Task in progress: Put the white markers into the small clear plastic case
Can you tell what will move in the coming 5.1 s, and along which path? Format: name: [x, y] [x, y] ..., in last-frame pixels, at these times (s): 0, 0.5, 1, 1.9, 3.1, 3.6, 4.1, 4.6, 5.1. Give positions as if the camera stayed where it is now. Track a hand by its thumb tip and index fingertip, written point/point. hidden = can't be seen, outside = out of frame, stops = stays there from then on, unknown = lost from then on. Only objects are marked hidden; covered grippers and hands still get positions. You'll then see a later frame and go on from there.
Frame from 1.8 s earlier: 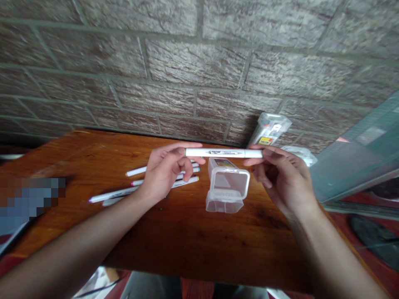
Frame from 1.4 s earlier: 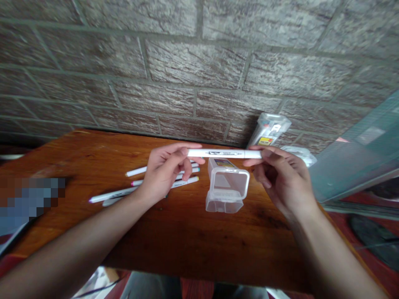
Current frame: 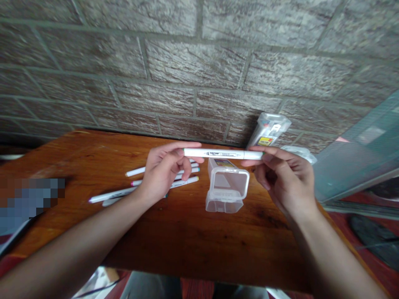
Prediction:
white marker with green ends: [223, 154] [224, 153] [224, 151] [226, 152] [254, 139] [232, 110] [238, 135] [238, 135] [239, 138]
left hand: [190, 151]/[202, 145] [189, 153]/[202, 147] [197, 153]/[199, 146] [197, 154]/[200, 149] [263, 138]/[263, 123] [240, 107]/[236, 94] [252, 138]/[237, 123] [249, 141]/[236, 122] [246, 147]/[239, 125]
right hand: [262, 153]/[252, 148] [261, 150]/[251, 147] [260, 152]/[251, 144] [253, 157]/[252, 144] [251, 150]/[250, 143] [228, 119]/[217, 119] [226, 125]/[220, 122] stops

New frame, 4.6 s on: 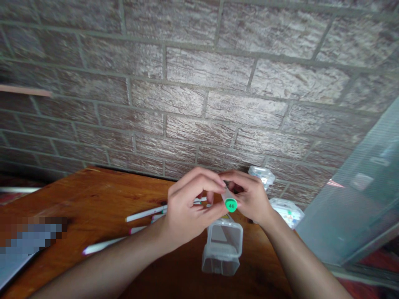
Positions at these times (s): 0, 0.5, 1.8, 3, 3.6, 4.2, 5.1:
white marker with green ends: [229, 198] [230, 200] [235, 192] [232, 214] [235, 214] [235, 206] [231, 186]
left hand: [235, 206]/[225, 195] [234, 210]/[227, 198] [228, 199]/[224, 191] [231, 203]/[234, 196] [227, 194]/[222, 186] [226, 192]/[218, 187] [225, 191]/[216, 187]
right hand: [219, 187]/[215, 183] [220, 187]/[216, 182] [233, 200]/[237, 193] [232, 212]/[228, 207] [245, 210]/[230, 212] [235, 213]/[231, 205] [248, 192]/[244, 186]

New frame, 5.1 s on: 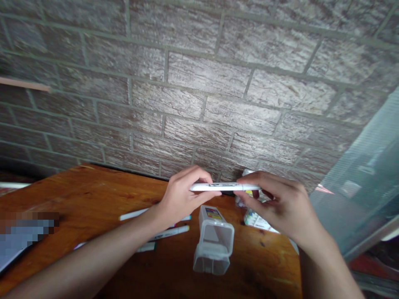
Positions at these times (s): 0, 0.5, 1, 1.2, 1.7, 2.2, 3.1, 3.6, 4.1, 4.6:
white marker with green ends: [224, 187] [222, 185] [225, 188] [225, 190] [227, 192] [228, 192] [229, 192] [234, 200] [247, 253] [213, 249]
left hand: [219, 192]/[210, 188] [219, 189]/[217, 182] [221, 196]/[230, 188] [222, 197]/[231, 190] [224, 198]/[232, 190] [224, 197]/[230, 189] [224, 198]/[226, 188] [212, 201]/[212, 182] [192, 212]/[195, 207] [213, 263]/[211, 241]
right hand: [240, 193]/[236, 187] [234, 190]/[231, 186] [230, 194]/[226, 182] [230, 197]/[225, 188] [229, 197]/[223, 191] [228, 197]/[223, 192] [228, 199]/[222, 191] [232, 208]/[224, 197] [241, 249]/[245, 241] [211, 262]/[208, 252]

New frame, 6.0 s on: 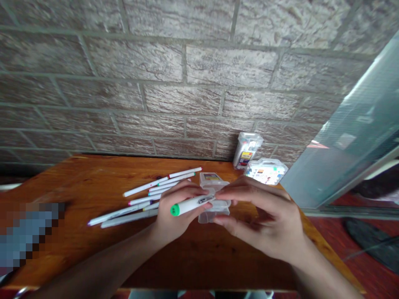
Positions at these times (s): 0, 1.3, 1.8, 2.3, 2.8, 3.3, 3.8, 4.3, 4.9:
white marker with green ends: [195, 203] [233, 212] [225, 209] [210, 208] [208, 204] [206, 201] stops
left hand: [211, 203]/[208, 200] [204, 191]/[203, 194] [194, 179]/[199, 184] [196, 182]/[199, 181] [198, 185]/[200, 187] [198, 186]/[198, 194] stops
right hand: [216, 218]/[215, 199] [257, 230]/[256, 227] [243, 227]/[233, 222] [213, 213]/[205, 208] [211, 210]/[205, 204] [208, 208]/[203, 203] [212, 206]/[205, 202] [211, 208]/[204, 207] [209, 205]/[201, 201]

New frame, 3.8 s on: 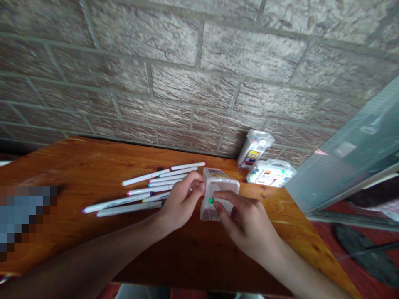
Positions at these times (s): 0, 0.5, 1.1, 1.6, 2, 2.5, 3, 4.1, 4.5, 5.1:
white marker with yellow ends: [146, 177] [146, 177] [146, 177] [146, 177] [146, 177] [146, 177] [146, 177] [154, 173] [157, 172] [212, 189]
left hand: [204, 182]/[202, 190] [205, 183]/[203, 191] [206, 184]/[203, 191] [206, 184]/[203, 191] [205, 184]/[203, 191] [204, 183]/[202, 190] [204, 184]/[203, 190] [161, 169]/[164, 168] [155, 174]/[160, 175] [202, 191]/[214, 179]
right hand: [217, 205]/[210, 200] [217, 207]/[209, 204] [215, 203]/[206, 199] [214, 204]/[206, 198] [216, 207]/[208, 198] [221, 206]/[209, 199] [222, 207]/[208, 195] [248, 173]/[244, 188] [243, 174]/[240, 188] [259, 197]/[252, 184]

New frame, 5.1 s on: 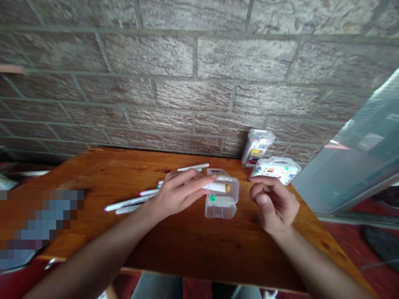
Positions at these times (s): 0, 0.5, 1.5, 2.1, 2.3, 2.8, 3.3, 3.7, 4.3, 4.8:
white marker with yellow ends: [209, 186] [222, 183] [218, 179] [218, 179] [218, 180] [219, 180] [219, 181] [219, 180] [218, 180] [217, 177]
left hand: [203, 190]/[214, 178] [204, 186]/[209, 178] [204, 178]/[206, 176] [205, 180]/[207, 177] [202, 177]/[207, 176] [206, 181]/[207, 178] [207, 181]/[207, 179] [205, 180]/[208, 176] [206, 180]/[208, 178] [198, 175]/[205, 173]
right hand: [255, 193]/[249, 181] [246, 191]/[245, 185] [242, 182]/[238, 177] [238, 184]/[237, 180] [243, 182]/[237, 179] [237, 186]/[236, 181] [237, 185]/[236, 181] [239, 182]/[237, 179] [238, 183]/[236, 180] [245, 177]/[241, 177]

